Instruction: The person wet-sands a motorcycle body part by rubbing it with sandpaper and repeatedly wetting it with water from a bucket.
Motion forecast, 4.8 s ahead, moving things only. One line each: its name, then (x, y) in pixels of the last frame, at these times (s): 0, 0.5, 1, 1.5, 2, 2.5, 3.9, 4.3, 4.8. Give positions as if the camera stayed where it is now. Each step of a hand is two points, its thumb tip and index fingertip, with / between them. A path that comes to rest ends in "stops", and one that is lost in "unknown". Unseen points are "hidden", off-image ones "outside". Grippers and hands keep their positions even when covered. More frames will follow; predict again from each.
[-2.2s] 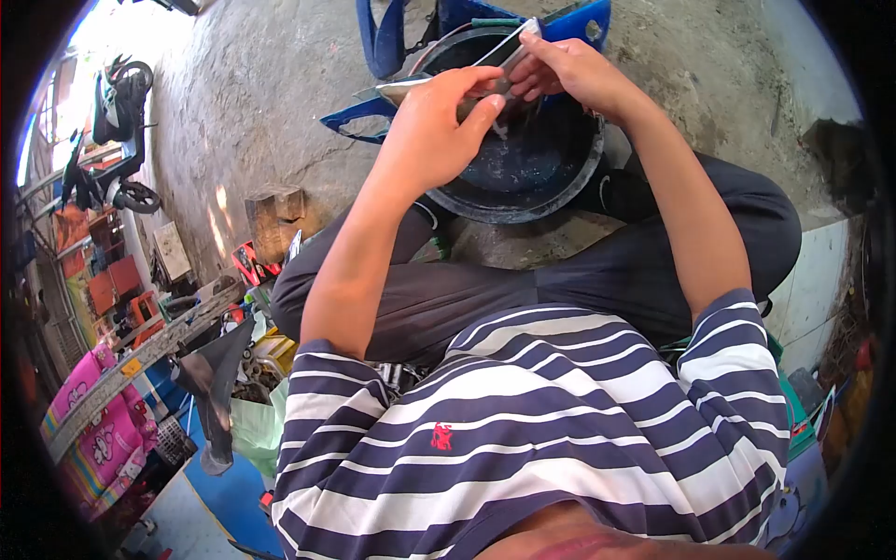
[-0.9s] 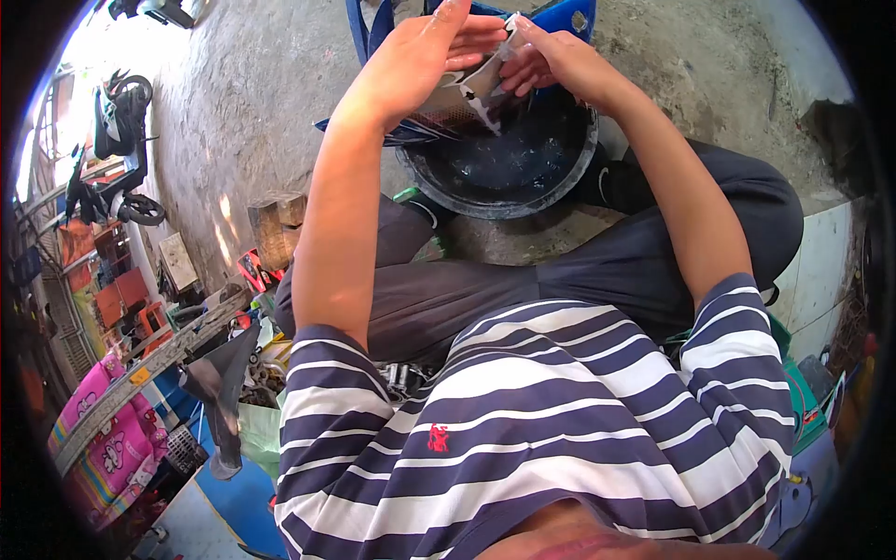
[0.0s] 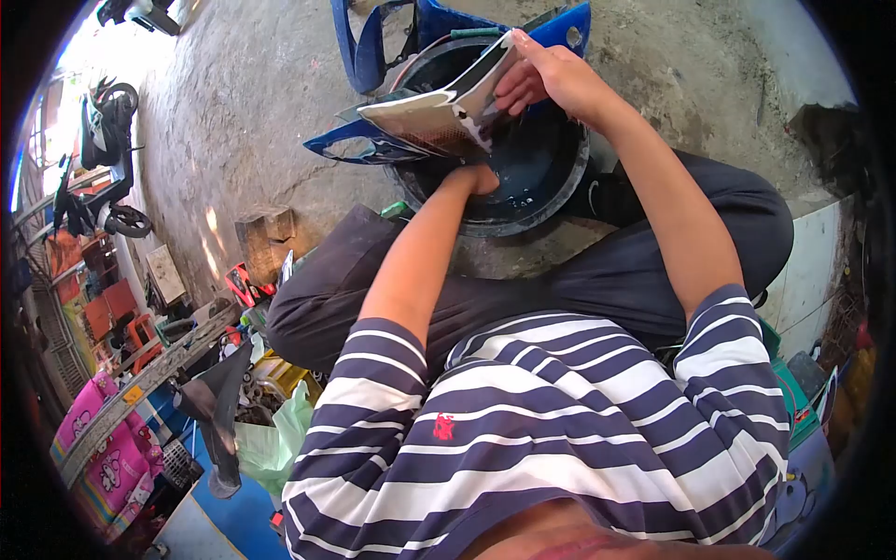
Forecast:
left hand: (500, 176)/(489, 180) (465, 47)/(471, 72) (472, 142)/(457, 171) (512, 182)/(498, 199) (459, 33)/(474, 46) (508, 178)/(494, 179) (498, 174)/(492, 180) (519, 179)/(512, 199) (459, 24)/(484, 41)

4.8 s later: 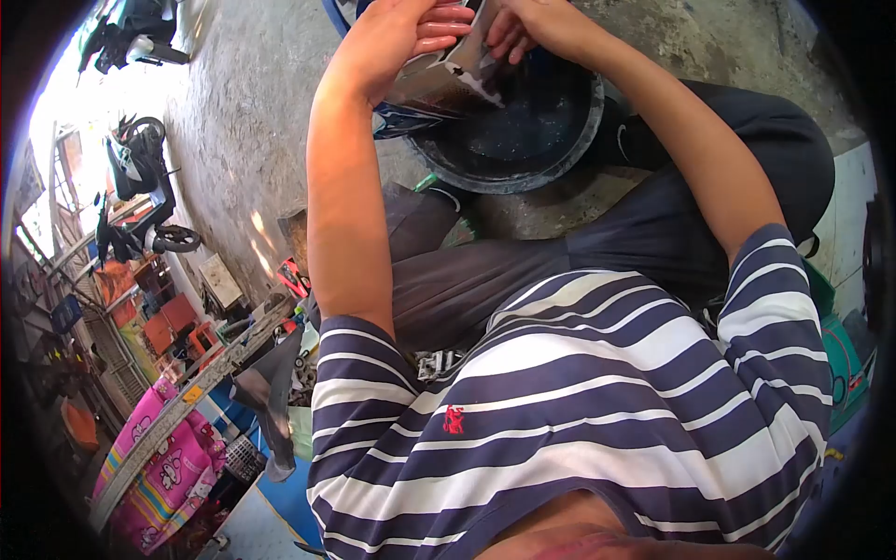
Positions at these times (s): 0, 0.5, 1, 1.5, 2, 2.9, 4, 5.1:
blue and silver motorcycle fairing panel: (462, 78) (459, 80) (458, 81) (463, 78) (459, 78) (468, 73) (466, 73) (498, 70)
small folded piece of sandpaper: hidden hidden hidden hidden (564, 46) (593, 35) (505, 16) (481, 93)
left hand: outside (475, 121)/(485, 115) (532, 136)/(526, 160) (422, 36)/(445, 19) (433, 118)/(405, 80) (470, 113)/(417, 71) (434, 106)/(428, 65) (461, 164)/(471, 149)
right hand: outside/(491, 42) outside/(488, 44) outside/(491, 41) outside/(493, 42) (521, 12)/(531, 28) (594, 30)/(597, 19) (520, 24)/(494, 6) (510, 111)/(480, 86)

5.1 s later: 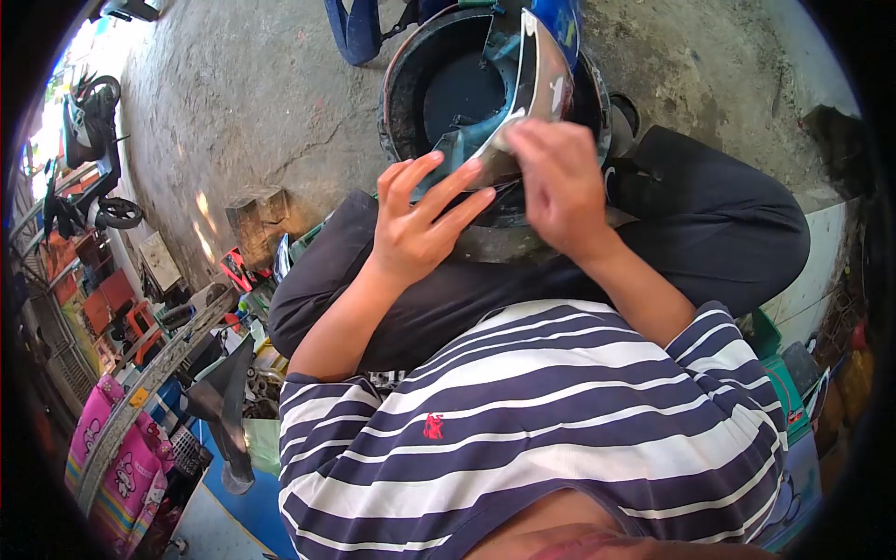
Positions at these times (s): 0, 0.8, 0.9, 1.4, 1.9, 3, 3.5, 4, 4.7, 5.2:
small folded piece of sandpaper: (507, 136) (505, 127) (528, 103) (521, 101) (513, 108) (506, 119) stops
left hand: (463, 204)/(480, 192) (469, 205)/(485, 194) (470, 208)/(486, 195) (472, 210)/(487, 195) (486, 220)/(502, 211) (498, 230)/(504, 206) (503, 232)/(517, 211) (497, 213)/(489, 170) (499, 216)/(500, 185) unknown
right hand: (530, 160)/(511, 130) (534, 145)/(514, 115) (547, 130)/(533, 96) (538, 125)/(525, 100) (538, 133)/(520, 103) (525, 140)/(510, 117) (526, 139)/(508, 124) (524, 141)/(507, 120) stops

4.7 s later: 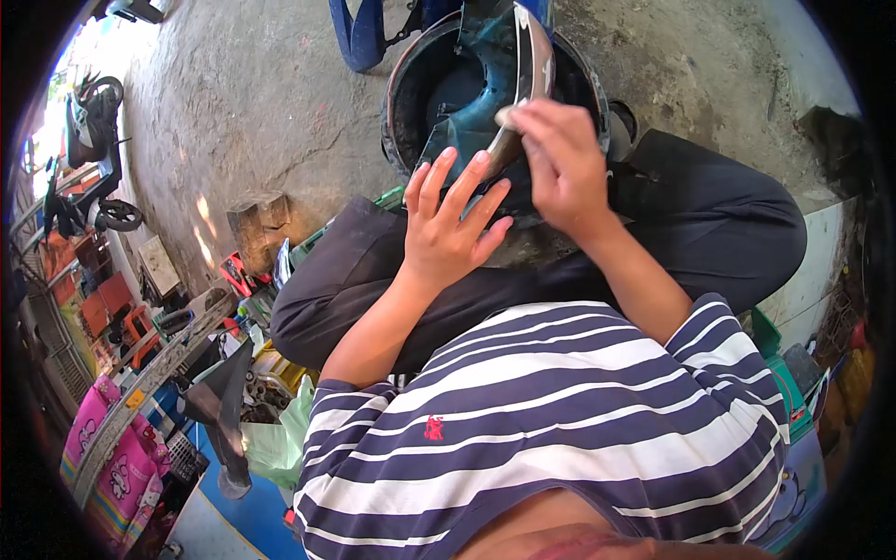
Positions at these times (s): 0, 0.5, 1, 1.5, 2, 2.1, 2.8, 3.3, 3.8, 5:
small folded piece of sandpaper: (505, 118) (507, 119) (507, 119) (506, 124) (517, 112) (522, 104) (530, 101) (524, 104) (520, 104) (528, 102)
right hand: (530, 136)/(514, 115) (526, 139)/(514, 118) (531, 135)/(518, 115) (534, 134)/(521, 114) (541, 125)/(532, 104) (541, 126)/(531, 103) (548, 117)/(537, 98) (541, 126)/(530, 107) (538, 128)/(523, 104) (545, 123)/(535, 99)

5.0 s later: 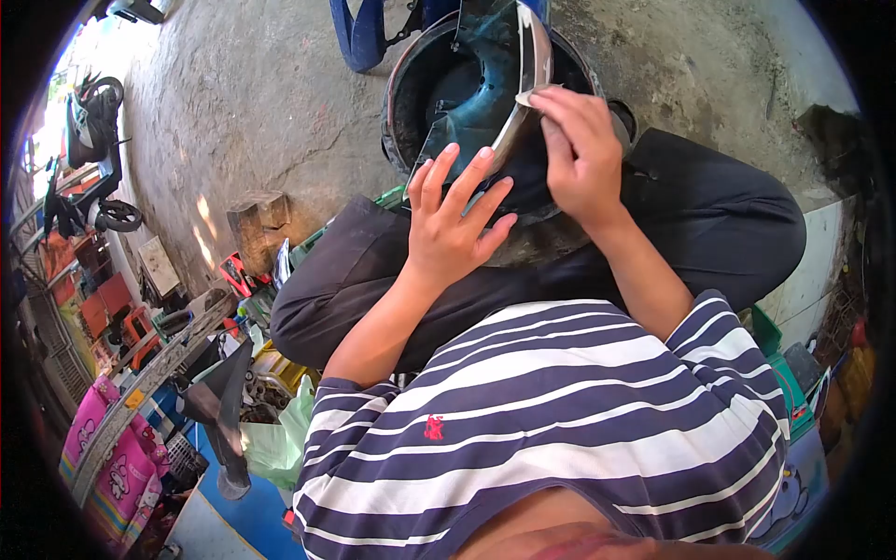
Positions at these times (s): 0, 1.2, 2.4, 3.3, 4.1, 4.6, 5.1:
blue and silver motorcycle fairing panel: (525, 104) (462, 87) (463, 125) (516, 114) (470, 167) (467, 169) (471, 177)
small folded piece of sandpaper: (528, 99) (546, 99) (642, 98) (543, 37) (512, 71) (494, 91) (489, 88)
left hand: (502, 217)/(504, 186) (369, 136)/(366, 116) (390, 124)/(350, 78) (467, 148)/(435, 96) (385, 182)/(376, 149) (364, 146)/(354, 128) (430, 180)/(415, 149)
right hand: (545, 120)/(534, 97) (548, 114)/(539, 91) (636, 105)/(628, 74) (556, 54)/(542, 31) (537, 91)/(514, 71) (518, 106)/(499, 89) (511, 107)/(489, 87)

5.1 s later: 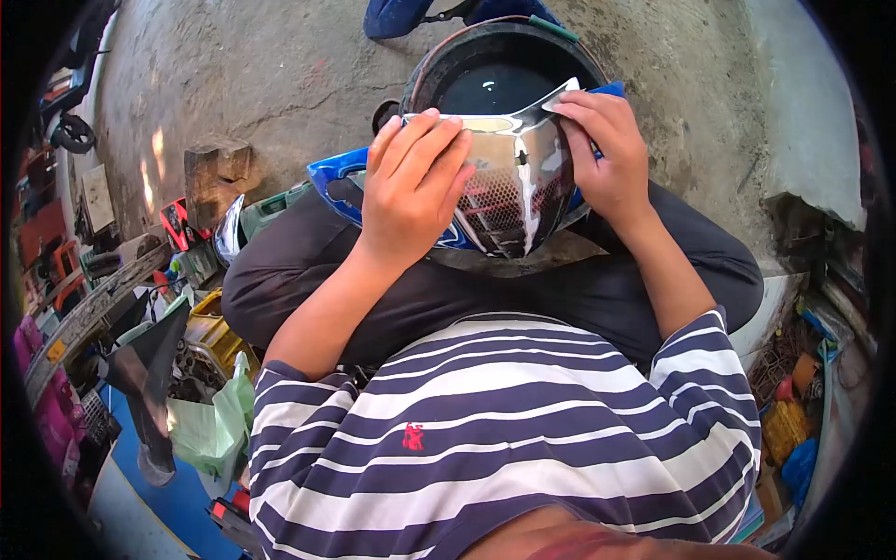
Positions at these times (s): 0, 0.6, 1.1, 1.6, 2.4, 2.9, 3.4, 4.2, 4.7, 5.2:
small folded piece of sandpaper: (554, 105) (545, 124) (551, 115) (564, 107) (572, 101) (587, 91) (588, 93) (570, 107) stops
left hand: (464, 172)/(465, 137) (491, 208)/(480, 124) (494, 204)/(478, 119) (492, 208)/(481, 123) (492, 209)/(481, 124) (498, 212)/(484, 132) unknown
right hand: (565, 129)/(559, 105) (563, 141)/(554, 124) (568, 136)/(560, 118) (580, 129)/(573, 111) (585, 124)/(578, 103) (595, 106)/(588, 92) (596, 110)/(590, 90) (585, 124)/(576, 109) stops

